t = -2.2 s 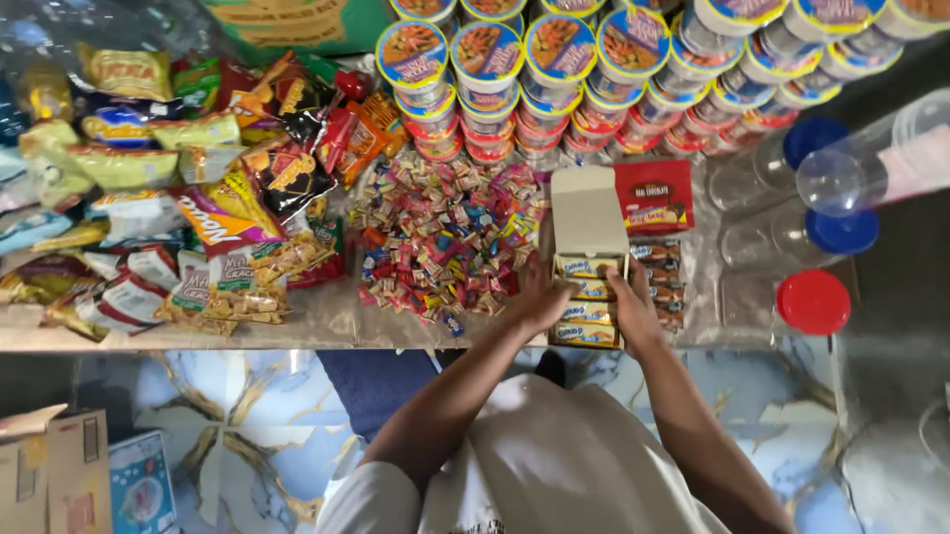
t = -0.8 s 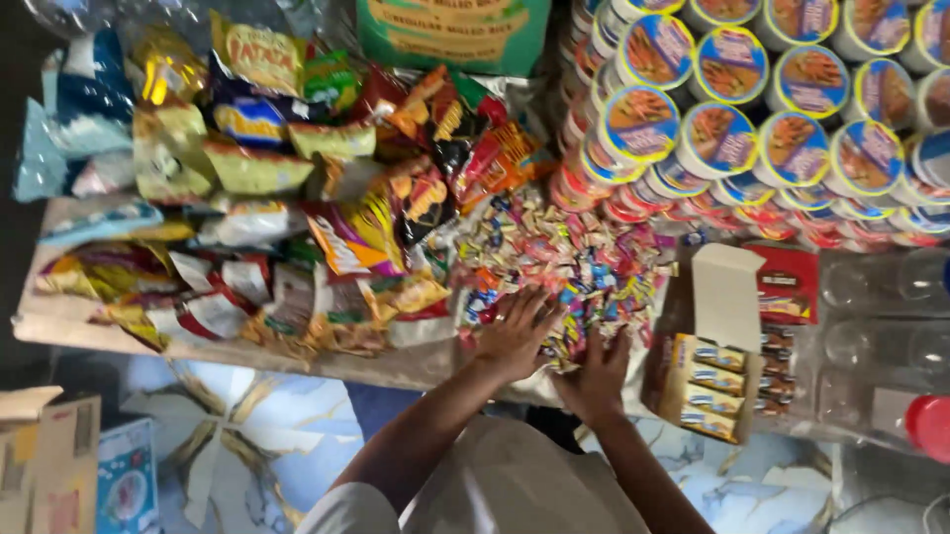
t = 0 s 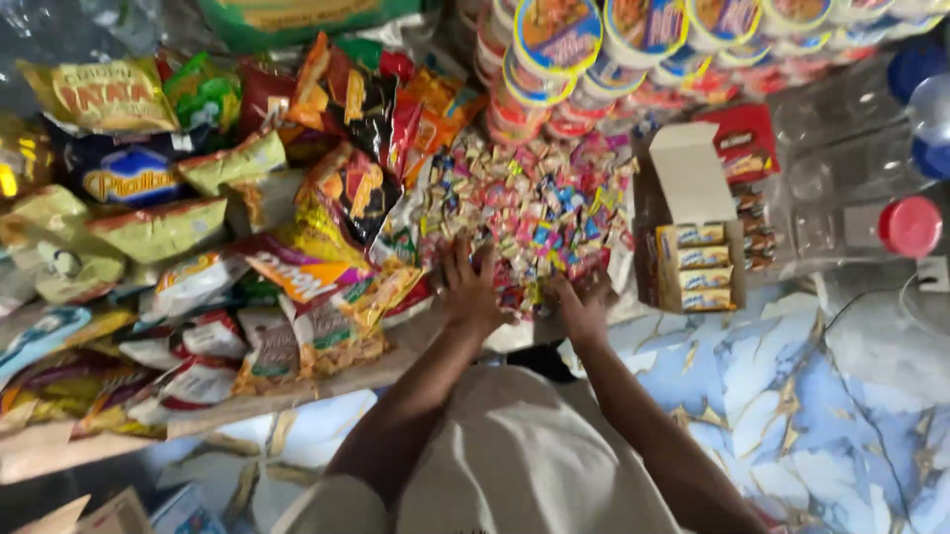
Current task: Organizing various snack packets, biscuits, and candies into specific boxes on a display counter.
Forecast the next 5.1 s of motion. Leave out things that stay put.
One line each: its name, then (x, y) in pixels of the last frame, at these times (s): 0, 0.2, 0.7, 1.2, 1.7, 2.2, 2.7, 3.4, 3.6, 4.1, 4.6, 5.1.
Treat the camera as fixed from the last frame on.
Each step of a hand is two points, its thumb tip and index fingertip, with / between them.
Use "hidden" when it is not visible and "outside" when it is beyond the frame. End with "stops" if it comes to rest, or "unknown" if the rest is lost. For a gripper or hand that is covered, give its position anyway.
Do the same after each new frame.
pile of small wrapped candies: (522, 220) (530, 219) (522, 217) (524, 224) (521, 200) (518, 202) (519, 211) (519, 217) (522, 217) (515, 216) (519, 212) (513, 194)
left hand: (518, 323)/(489, 240) (510, 309)/(500, 251) (488, 242)/(486, 196) (492, 171)/(447, 139) (493, 167)/(455, 133) (491, 174)/(469, 134) (492, 178)/(475, 136) (492, 172)/(477, 128) (487, 171)/(477, 137) (492, 164)/(473, 126) (486, 170)/(464, 130) (493, 261)/(460, 211)
right hand: (558, 280)/(596, 266) (531, 273)/(552, 259) (582, 202)/(575, 186) (574, 175)/(601, 168) (554, 164)/(583, 134) (502, 158)/(525, 114) (503, 165)/(537, 122) (562, 145)/(582, 138) (579, 140)/(609, 107) (546, 145)/(571, 118) (582, 133)/(614, 105) (561, 154)/(578, 131)

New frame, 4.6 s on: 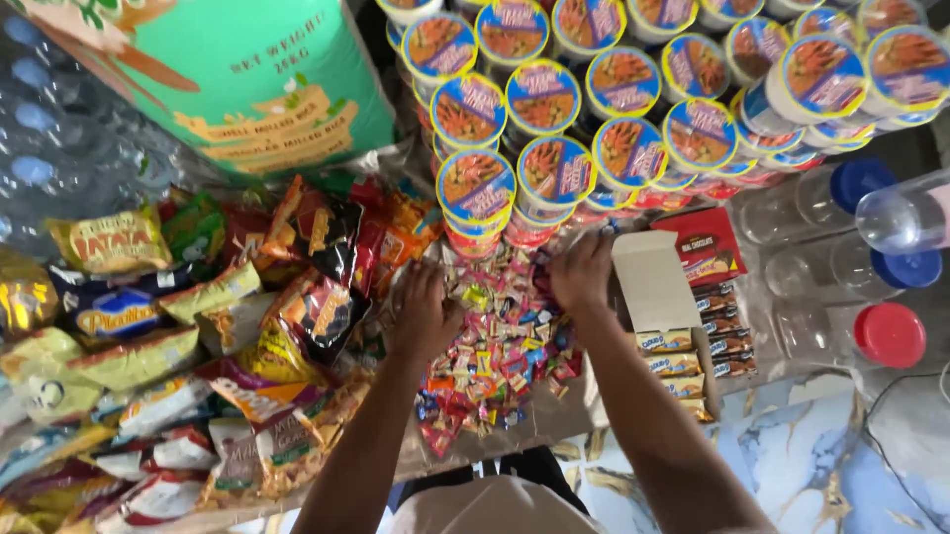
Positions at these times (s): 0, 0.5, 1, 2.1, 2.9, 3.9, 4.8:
yellow Cloud 9 box: (675, 371) (675, 371) (675, 371) (651, 384) (662, 389) (658, 379) (652, 372)
left hand: (459, 305)/(438, 269) (464, 401)/(429, 355) (483, 416)/(461, 356) (604, 379)/(602, 360) (656, 384)/(657, 361) (638, 397)/(642, 408) (647, 421)/(634, 418)
right hand: (557, 256)/(585, 230) (533, 283)/(551, 258) (509, 331)/(536, 290) (710, 390)/(701, 378) (703, 390)/(711, 361) (711, 412)/(706, 411) (702, 428)/(702, 414)

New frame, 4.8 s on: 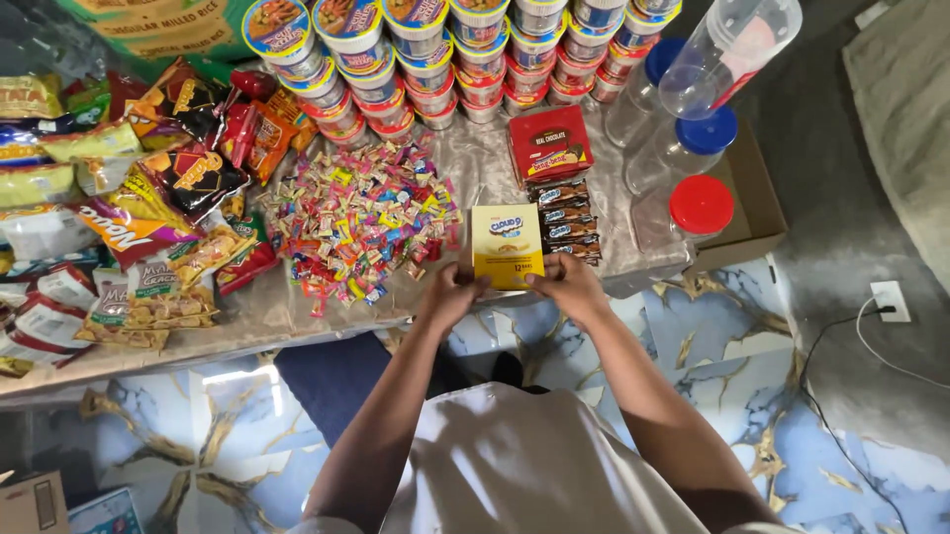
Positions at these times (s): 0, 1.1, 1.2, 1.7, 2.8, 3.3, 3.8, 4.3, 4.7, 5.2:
yellow Cloud 9 box: (508, 246) (505, 247) (505, 246) (508, 247) (489, 195) (485, 183) stops
brown Cloud 9 box: (505, 294) (507, 296) (507, 295) (509, 281) (503, 263) (503, 263) (503, 263) (511, 258) (513, 255) (496, 245)
left hand: (488, 280)/(479, 279) (486, 287)/(464, 274) (487, 286)/(462, 272) (490, 283)/(475, 267) (463, 217)/(454, 195) (461, 190)/(458, 179) (466, 197)/(452, 178) (464, 217)/(457, 192) (467, 237)/(460, 225) (463, 195)/(457, 192)
right hand: (529, 278)/(536, 270) (530, 284)/(539, 270) (529, 282)/(538, 272) (532, 282)/(538, 274) (504, 208)/(510, 191) (501, 179)/(509, 168) (504, 192)/(508, 173) (530, 268)/(546, 253) (534, 274)/(547, 252) (505, 216)/(521, 200)

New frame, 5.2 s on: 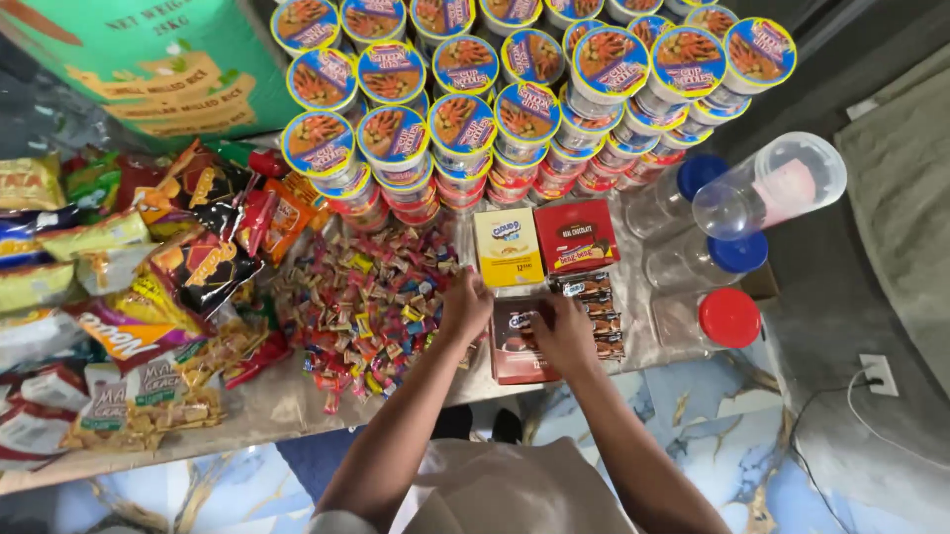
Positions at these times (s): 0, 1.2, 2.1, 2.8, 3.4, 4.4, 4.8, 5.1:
yellow Cloud 9 box: (508, 246) (508, 246) (508, 246) (508, 246) hidden hidden (491, 259) (495, 283)
brown Cloud 9 box: (522, 341) (524, 349) (535, 354) (538, 354) (531, 343) (530, 315) (551, 313) (542, 309)
left hand: (488, 285)/(481, 279) (514, 365)/(500, 353) (509, 390)/(498, 349) (495, 350)/(490, 337) (517, 352)/(491, 337) (497, 306)/(489, 304) (497, 285)/(476, 270) (505, 313)/(482, 287)
right hand: (534, 317)/(550, 299) (552, 359)/(562, 353) (554, 401)/(573, 342) (560, 371)/(565, 331) (552, 347)/(569, 322) (565, 321)/(566, 304) (591, 323)/(588, 311) (584, 312)/(584, 299)

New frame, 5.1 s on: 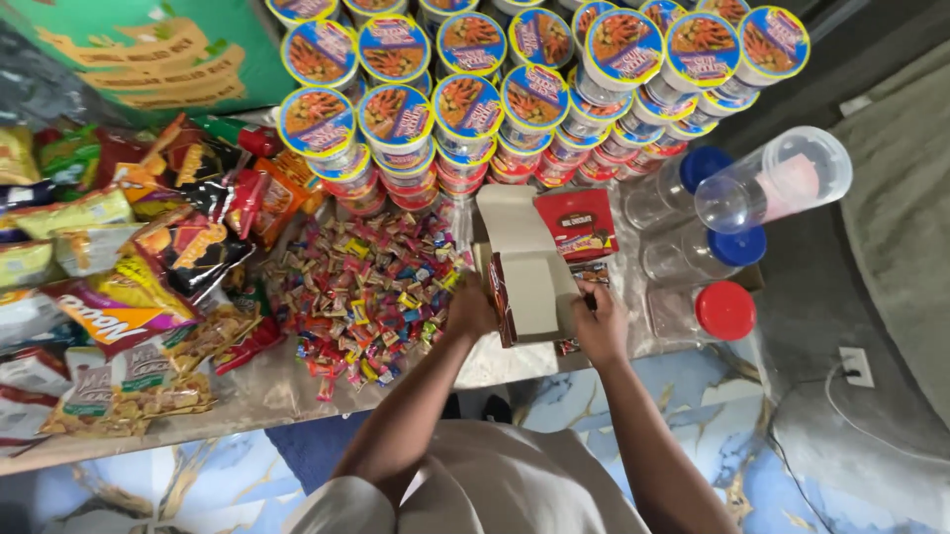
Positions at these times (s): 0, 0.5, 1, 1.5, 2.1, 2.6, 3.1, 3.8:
yellow Cloud 9 box: (484, 270) (484, 306) (503, 324) (526, 345) stops
brown-wrapped chocolate bars: (608, 339) (608, 339) (608, 339) (608, 339) (608, 339) (587, 335) (601, 333) (611, 342)
left hand: (495, 300)/(471, 274) (492, 323)/(482, 306) (490, 307)/(482, 305) (486, 302)/(482, 303) (580, 351)/(573, 343) (567, 359)/(559, 352) (572, 337)/(558, 330) (593, 350)/(573, 337)
right hand: (575, 298)/(575, 285) (569, 298)/(573, 287) (564, 301)/(567, 303) (559, 294)/(558, 299) (628, 321)/(623, 315) (619, 329)/(617, 330) (616, 334)/(618, 331) (617, 340)/(634, 330)

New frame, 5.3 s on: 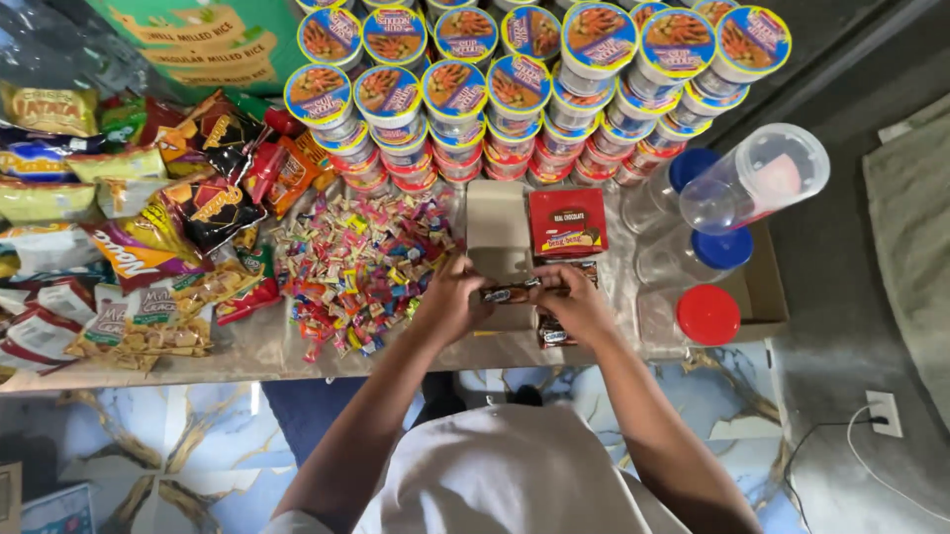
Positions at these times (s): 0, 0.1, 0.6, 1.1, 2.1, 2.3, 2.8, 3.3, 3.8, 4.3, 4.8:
brown-wrapped chocolate bars: (512, 292) (506, 287) (492, 267) (496, 278) (505, 277) stops
brown-wrapped chocolate bars: (560, 337) (560, 337) (560, 337) (560, 337) (560, 337) (560, 337) (560, 337) (583, 343) (589, 343) (595, 311) (534, 291)
left hand: (492, 308)/(494, 282) (485, 301)/(489, 279) (476, 274)/(482, 268) (475, 276)/(471, 245) (471, 261)/(473, 246) (478, 268)/(472, 245) (557, 318)/(555, 300) (573, 362)/(559, 325) (579, 359)/(562, 318) (589, 323)/(563, 301) (516, 297)/(512, 296)
right hand: (537, 295)/(538, 274) (528, 287)/(529, 269) (513, 276)/(513, 258) (513, 287)/(520, 234) (523, 272)/(529, 239) (525, 271)/(528, 240) (593, 276)/(596, 263) (614, 330)/(614, 325) (615, 336)/(611, 325) (625, 306)/(621, 295) (565, 285)/(567, 286)

